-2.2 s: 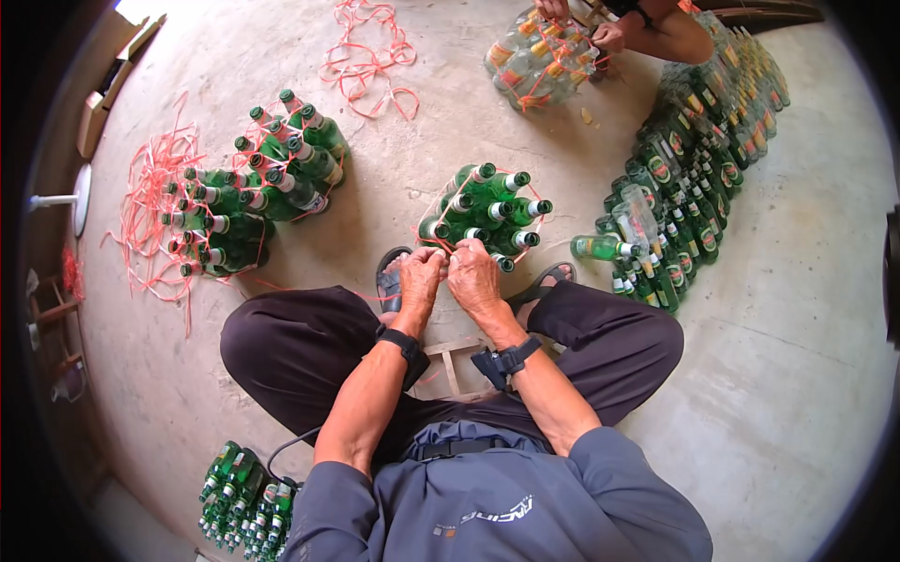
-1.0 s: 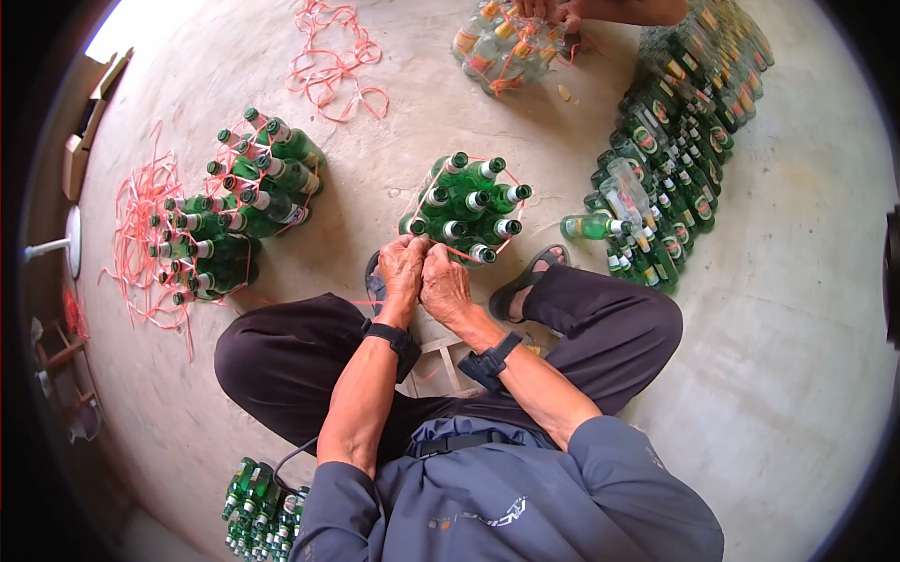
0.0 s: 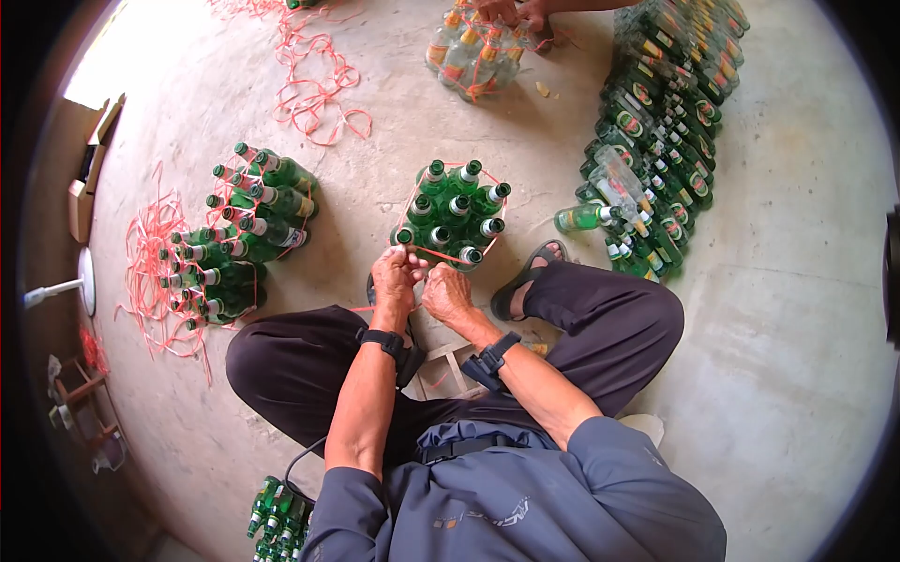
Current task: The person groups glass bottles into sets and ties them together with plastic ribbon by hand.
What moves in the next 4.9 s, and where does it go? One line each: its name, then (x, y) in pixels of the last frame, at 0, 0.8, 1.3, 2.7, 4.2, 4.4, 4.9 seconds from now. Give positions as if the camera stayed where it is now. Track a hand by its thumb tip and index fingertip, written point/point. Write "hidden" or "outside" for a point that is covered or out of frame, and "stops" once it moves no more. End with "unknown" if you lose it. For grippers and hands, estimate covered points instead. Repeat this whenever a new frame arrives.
left hand: (401, 245)/(409, 248) (402, 244)/(407, 246) (403, 243)/(406, 247) (402, 246)/(408, 250) (433, 245)/(409, 250) stops
right hand: (428, 282)/(430, 283) (442, 240)/(448, 237) (437, 245)/(446, 241) (451, 260)/(445, 257) (457, 203)/(467, 196) (458, 206)/(470, 199) (594, 203)/(609, 196)

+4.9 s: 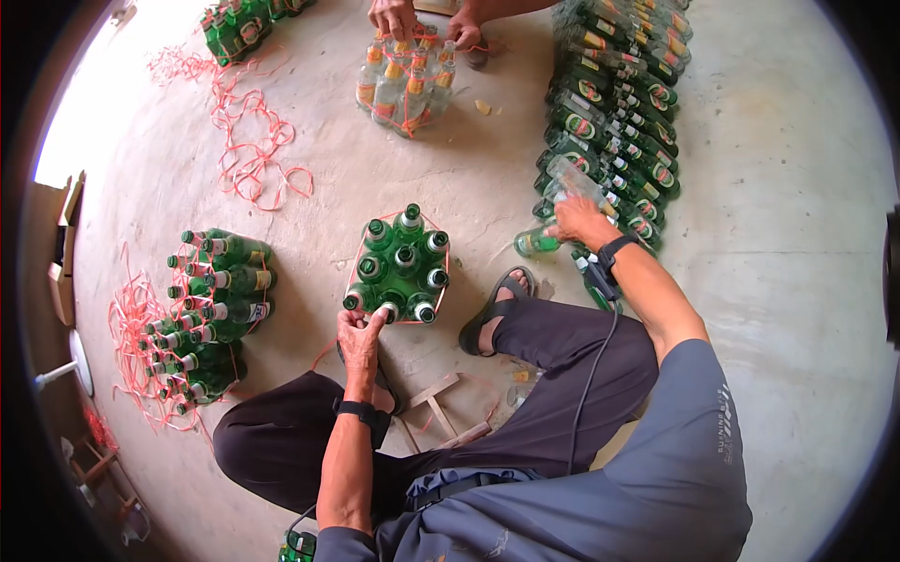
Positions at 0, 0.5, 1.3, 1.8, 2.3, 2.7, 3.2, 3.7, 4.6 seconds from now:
green glass bottle with pale label: (540, 242) (543, 241) (447, 284) (400, 295) (396, 302) (397, 303) (388, 298) (379, 298) (374, 297)
right hand: (549, 227)/(564, 216) (567, 240)/(563, 237) (510, 276)/(515, 266) (433, 296)/(451, 293) (417, 316)/(437, 313) (433, 323)/(443, 309) (424, 305)/(432, 295) (409, 297)/(411, 292) (393, 293)/(404, 284)

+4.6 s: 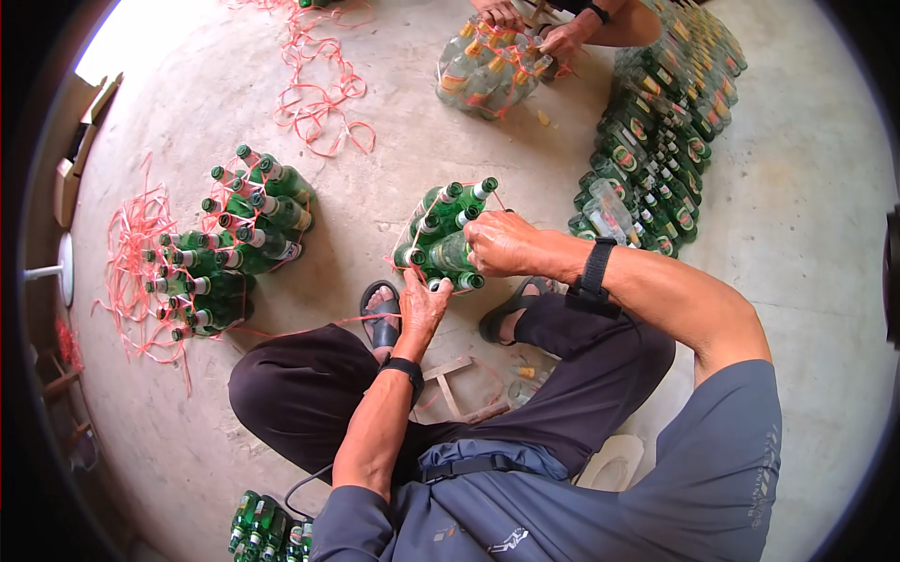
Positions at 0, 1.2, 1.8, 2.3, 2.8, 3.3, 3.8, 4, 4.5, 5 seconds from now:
right hand: (473, 253)/(484, 249) (481, 264)/(493, 260) (470, 271)/(482, 266) (459, 269)/(475, 260) (455, 264)/(468, 259) (446, 263)/(464, 260) (442, 262)/(455, 259) (438, 261)/(456, 258) (446, 264)/(462, 252) (434, 233)/(447, 232)

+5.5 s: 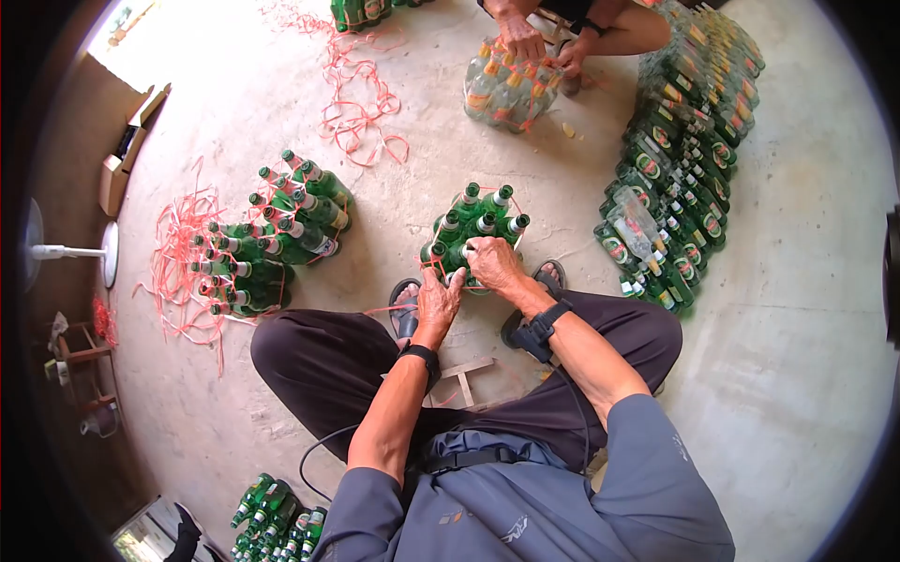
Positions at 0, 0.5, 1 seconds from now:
left hand: (462, 271)/(438, 271) (455, 284)/(438, 282) (454, 293)/(449, 290)
right hand: (468, 249)/(471, 251) (456, 264)/(453, 262) (444, 273)/(444, 266)

